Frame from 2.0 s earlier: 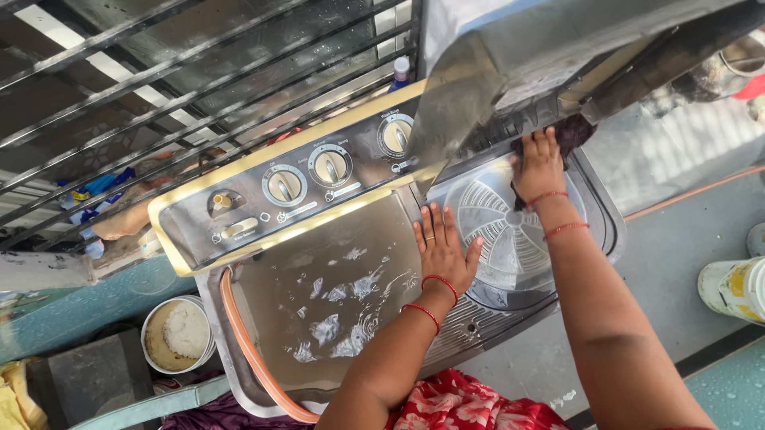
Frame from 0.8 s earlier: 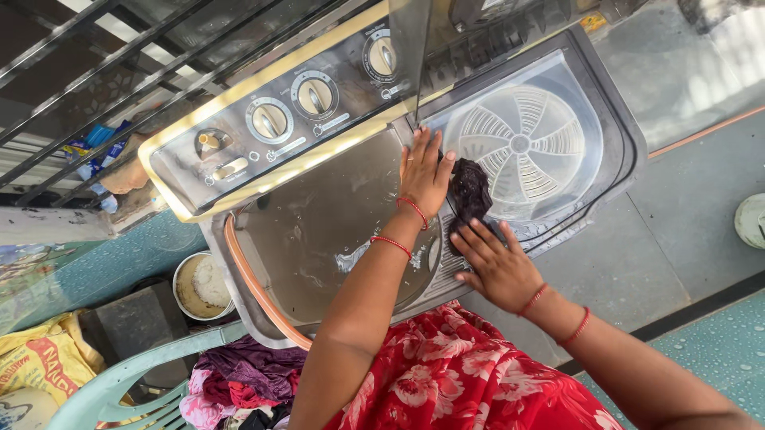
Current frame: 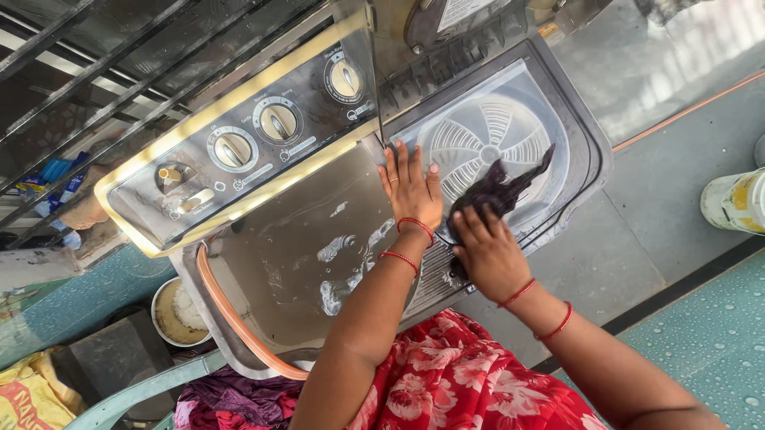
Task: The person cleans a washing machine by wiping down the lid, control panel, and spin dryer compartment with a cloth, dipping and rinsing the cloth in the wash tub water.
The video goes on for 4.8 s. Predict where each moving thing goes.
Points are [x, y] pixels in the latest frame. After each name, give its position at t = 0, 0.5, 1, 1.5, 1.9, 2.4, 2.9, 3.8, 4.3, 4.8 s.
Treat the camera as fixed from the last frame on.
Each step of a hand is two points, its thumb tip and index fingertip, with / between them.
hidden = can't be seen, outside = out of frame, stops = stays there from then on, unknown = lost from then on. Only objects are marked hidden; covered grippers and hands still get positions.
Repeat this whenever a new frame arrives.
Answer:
dark purple cloth: [493, 195] [512, 99] [529, 60] [523, 67] [583, 122] [574, 207] [466, 262] [529, 102] [507, 95] [541, 73]
right hand: [457, 242]/[466, 204] [468, 120]/[472, 89] [502, 91]/[504, 64] [494, 102]/[498, 69] [545, 154]/[567, 121] [526, 233]/[555, 210] [476, 263]/[469, 258] [501, 147]/[511, 117] [489, 111]/[504, 93] [523, 99]/[523, 67]

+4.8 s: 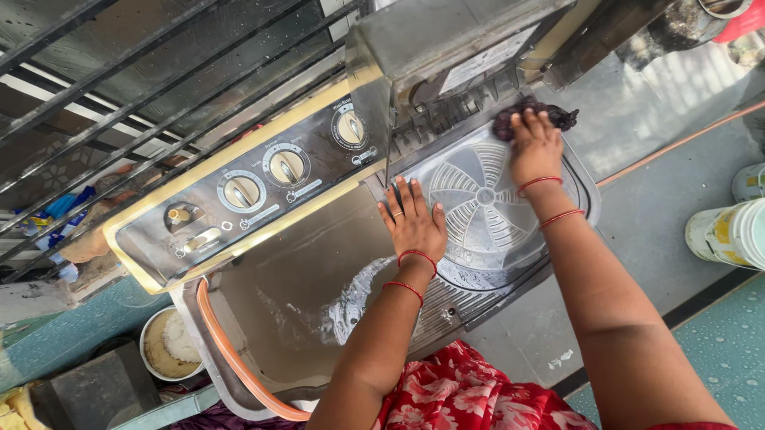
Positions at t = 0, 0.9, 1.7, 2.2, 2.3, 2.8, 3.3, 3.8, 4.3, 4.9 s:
dark purple cloth: [531, 117] [526, 198] [514, 183] [500, 200] [490, 232] [536, 183] [500, 236] [474, 229] [432, 185] [573, 180]
right hand: [516, 139]/[515, 112] [508, 249]/[505, 214] [498, 217]/[489, 197] [487, 224]/[484, 197] [476, 259]/[473, 232] [534, 202]/[541, 178] [482, 269]/[492, 232] [453, 251]/[448, 219] [437, 201]/[429, 177] [565, 207]/[577, 178]

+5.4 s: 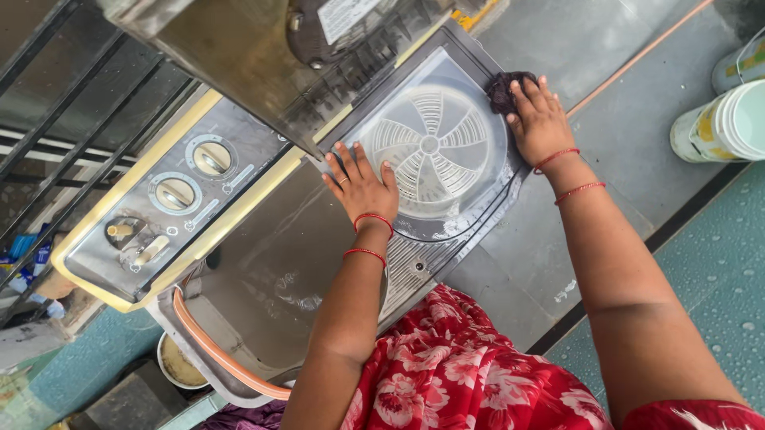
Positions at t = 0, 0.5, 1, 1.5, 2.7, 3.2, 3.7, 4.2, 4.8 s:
dark purple cloth: [508, 91] [431, 252] [456, 245] [333, 173] [468, 183] [405, 169] [386, 163] [383, 127] [467, 47]
left hand: [385, 163]/[354, 146] [384, 161]/[352, 144] [366, 170]/[351, 149] [338, 198]/[326, 180] [360, 225]/[355, 215] [378, 198]/[354, 178] [385, 185]/[346, 168] [388, 183]/[348, 166] [388, 178]/[351, 161]
right hand: [510, 118]/[515, 85] [448, 277]/[440, 254] [449, 268]/[448, 239] [344, 212]/[330, 179] [490, 170]/[486, 167] [406, 214]/[393, 183] [405, 220]/[386, 190] [384, 152]/[369, 122] [464, 81]/[463, 52]

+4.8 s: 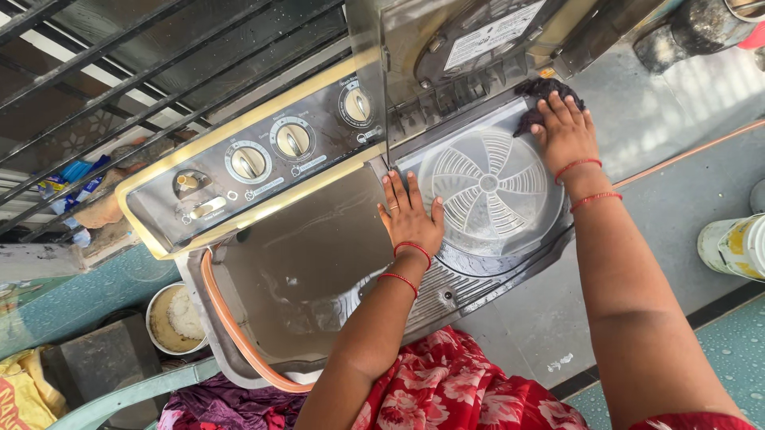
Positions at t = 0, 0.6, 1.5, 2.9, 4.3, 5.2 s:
dark purple cloth: [546, 100] [579, 173] [562, 178] [579, 109] [527, 106] [479, 115]
right hand: [534, 130]/[541, 104] [564, 216]/[567, 187] [543, 194]/[570, 157] [589, 103]/[598, 84] [537, 106]/[542, 94] [501, 111]/[502, 90]

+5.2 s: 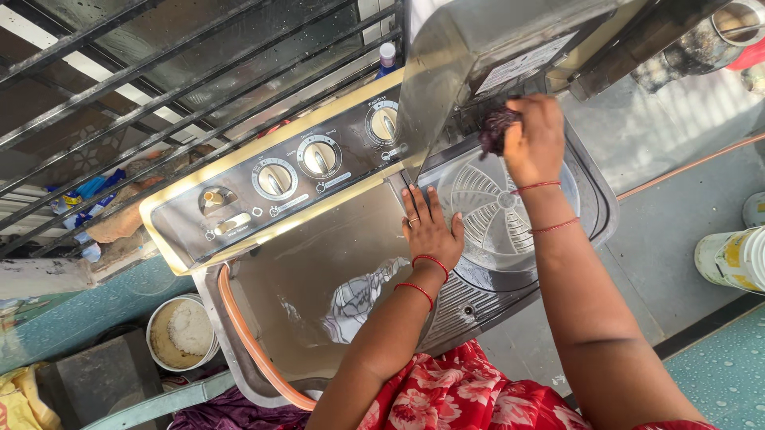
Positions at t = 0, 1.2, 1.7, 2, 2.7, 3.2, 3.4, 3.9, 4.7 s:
dark purple cloth: [498, 129] [502, 161] [523, 124] [457, 159] [593, 202] [468, 263] [480, 234] [482, 223] [498, 189]
right hand: [520, 124]/[521, 105] [479, 203]/[487, 172] [504, 158]/[509, 131] [465, 189]/[458, 163] [584, 240]/[589, 218] [473, 305]/[462, 277] [497, 259]/[483, 236] [480, 272]/[471, 243] [482, 218]/[494, 182]

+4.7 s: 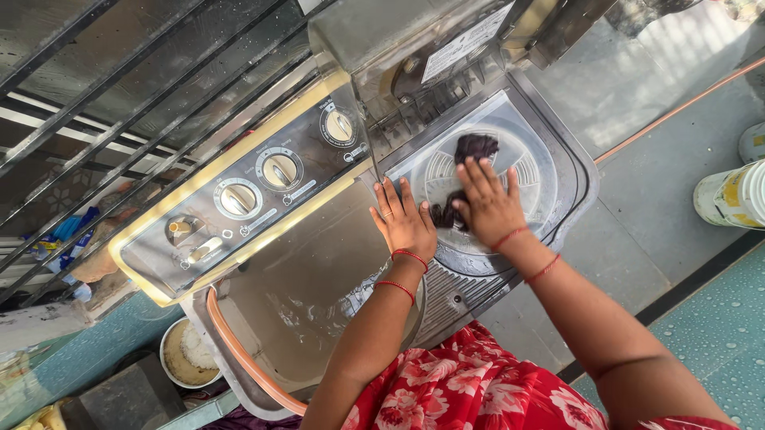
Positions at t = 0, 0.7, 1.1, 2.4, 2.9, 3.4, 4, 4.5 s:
dark purple cloth: [467, 173] [449, 149] [427, 143] [508, 140] [467, 188] [482, 189] [349, 260] [370, 275]
left hand: [424, 203]/[401, 179] [421, 202]/[396, 178] [419, 201]/[388, 181] [433, 223]/[399, 198] [426, 224]/[401, 195] [426, 223]/[405, 195] [348, 262]/[349, 256] [379, 314]/[374, 292]
right hand: [457, 205]/[463, 167] [460, 148]/[463, 115] [416, 176]/[420, 140] [504, 152]/[522, 123] [474, 195]/[483, 158] [472, 236]/[470, 209] [363, 281]/[351, 260] [402, 299]/[390, 290]

